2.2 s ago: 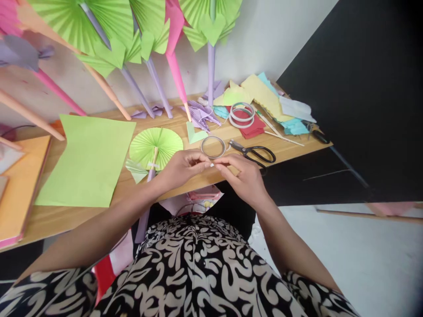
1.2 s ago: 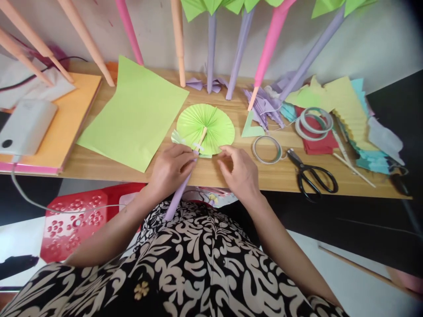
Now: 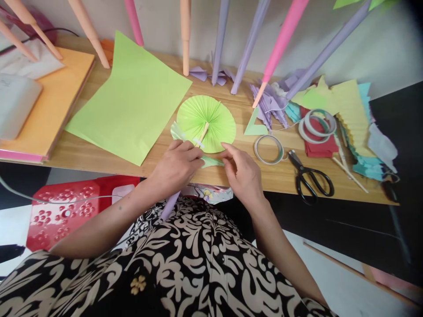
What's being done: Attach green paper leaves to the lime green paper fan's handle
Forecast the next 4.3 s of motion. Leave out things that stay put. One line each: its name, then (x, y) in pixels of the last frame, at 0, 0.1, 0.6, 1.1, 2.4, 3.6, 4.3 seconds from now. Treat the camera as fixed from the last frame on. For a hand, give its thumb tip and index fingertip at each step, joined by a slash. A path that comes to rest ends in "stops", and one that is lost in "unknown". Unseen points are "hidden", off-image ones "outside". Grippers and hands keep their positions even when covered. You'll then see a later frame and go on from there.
left hand: (202, 162)/(200, 168) (201, 162)/(200, 168) (202, 163)/(201, 169) (202, 163)/(200, 168) (204, 161)/(205, 160) (204, 161)/(206, 159) (208, 163)/(207, 162)
right hand: (226, 160)/(219, 144) (224, 159)/(216, 145) (223, 158)/(213, 145) (223, 154)/(213, 142) (223, 152)/(217, 138) (217, 149)/(204, 136) (225, 148)/(215, 133)

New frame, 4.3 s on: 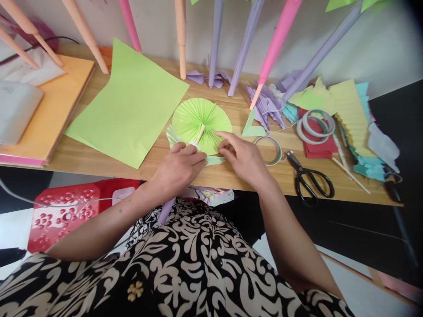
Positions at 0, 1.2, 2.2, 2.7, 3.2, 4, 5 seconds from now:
lime green paper fan with purple handle: (198, 139) (204, 138) (209, 139) (208, 142) (204, 141) stops
left hand: (204, 165)/(204, 164) (210, 152)/(201, 160) (205, 153)/(201, 161) (206, 154)/(202, 161) (203, 152)/(199, 160) stops
right hand: (222, 150)/(211, 135) (227, 160)/(217, 149) (227, 161)/(218, 150) (227, 161)/(228, 141) (218, 158)/(220, 139) (220, 163)/(223, 144) (215, 159)/(206, 144)

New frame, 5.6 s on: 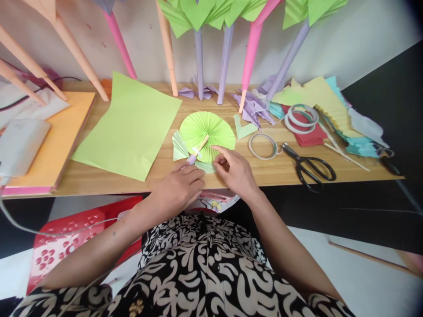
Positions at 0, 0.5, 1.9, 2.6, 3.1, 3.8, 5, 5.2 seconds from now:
left hand: (203, 187)/(202, 187) (207, 178)/(204, 182) (202, 179)/(203, 181) stops
right hand: (217, 163)/(209, 148) (217, 164)/(210, 144) (215, 160)/(216, 165) (214, 160)/(214, 166) (212, 160)/(211, 154) (221, 168)/(209, 165) (226, 167)/(209, 163) (222, 166)/(207, 165)

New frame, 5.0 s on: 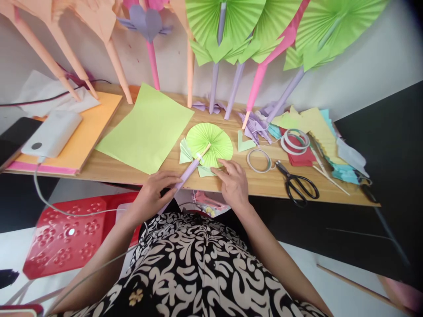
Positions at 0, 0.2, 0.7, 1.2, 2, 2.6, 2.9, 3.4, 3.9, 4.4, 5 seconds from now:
lime green paper fan with purple handle: (203, 153) (203, 154) (202, 154) (203, 155) (203, 154) (202, 154) (197, 149) (191, 125) (204, 135) (210, 144) (210, 144)
light green folded paper heart: (244, 144) (244, 144) (244, 144) (244, 144) (244, 144) (244, 144) (242, 141) (249, 138) (255, 157) (244, 158) (248, 153)
left hand: (177, 187)/(183, 182) (181, 182)/(187, 174) (185, 175)/(191, 171) (186, 179)/(192, 167) (186, 179)/(192, 170) (186, 186)/(189, 171) (176, 181)/(181, 169) (179, 168)/(181, 160) (198, 168)/(200, 166) (194, 166)/(197, 161) (191, 168)/(196, 166)
right hand: (225, 174)/(211, 169) (222, 173)/(209, 170) (208, 159)/(192, 152) (192, 155)/(185, 156) (224, 173)/(210, 168) (245, 154)/(245, 143) (238, 148)/(242, 138) (256, 144)/(256, 131) (260, 160)/(263, 153) (250, 160)/(253, 154) (262, 157)/(258, 149)

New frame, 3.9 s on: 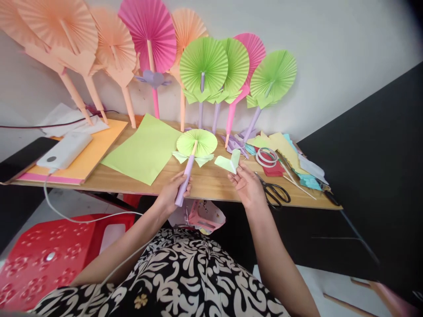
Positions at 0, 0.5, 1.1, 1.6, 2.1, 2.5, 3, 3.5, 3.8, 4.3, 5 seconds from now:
lime green paper fan with purple handle: (194, 151) (199, 159) (199, 159) (199, 158) (226, 127) (210, 112) (202, 118) (203, 119) (210, 118) (202, 120) (197, 122)
left hand: (189, 176)/(190, 175) (185, 174)/(188, 172) (183, 177)/(187, 176) (183, 178)/(186, 176) (190, 172)/(193, 175) (214, 138)/(218, 139) (206, 138)/(212, 142) (206, 139)/(212, 144) (201, 134)/(205, 136) (188, 122)/(188, 126) (186, 119)/(186, 124)
right hand: (235, 168)/(238, 163) (230, 170)/(233, 165) (239, 167)/(236, 161) (196, 190)/(198, 171) (234, 168)/(227, 163) (217, 148)/(211, 150) (203, 150)/(199, 153) (205, 151)/(200, 157) (208, 149)/(202, 152) (204, 151)/(199, 153) (201, 152)/(197, 152)

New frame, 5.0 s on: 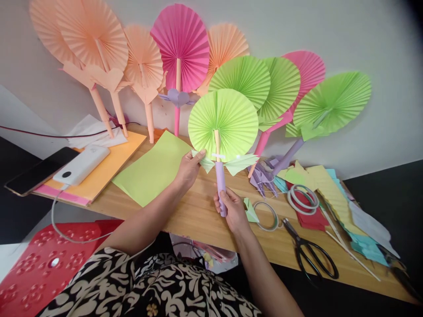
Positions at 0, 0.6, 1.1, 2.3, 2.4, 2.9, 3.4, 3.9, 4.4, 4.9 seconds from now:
lime green paper fan with purple handle: (218, 148) (228, 146) (234, 150) (234, 151) (238, 154) (236, 151) (234, 145) (226, 139) (239, 143) (235, 151)
left hand: (207, 149)/(206, 152) (230, 179)/(229, 180) (231, 183)/(230, 183) (232, 186)/(232, 184) (232, 188)/(233, 186) (229, 187)/(233, 187) (229, 184)/(239, 186) (228, 185)/(238, 173) (230, 188)/(241, 172) (229, 179)/(237, 178)
right hand: (219, 190)/(214, 184) (225, 187)/(217, 187) (260, 163)/(262, 151) (218, 203)/(215, 193) (217, 203)/(214, 196) (217, 203)/(213, 199) (222, 202)/(215, 200) (237, 201)/(219, 193) (218, 204)/(213, 200) (209, 208)/(211, 201)

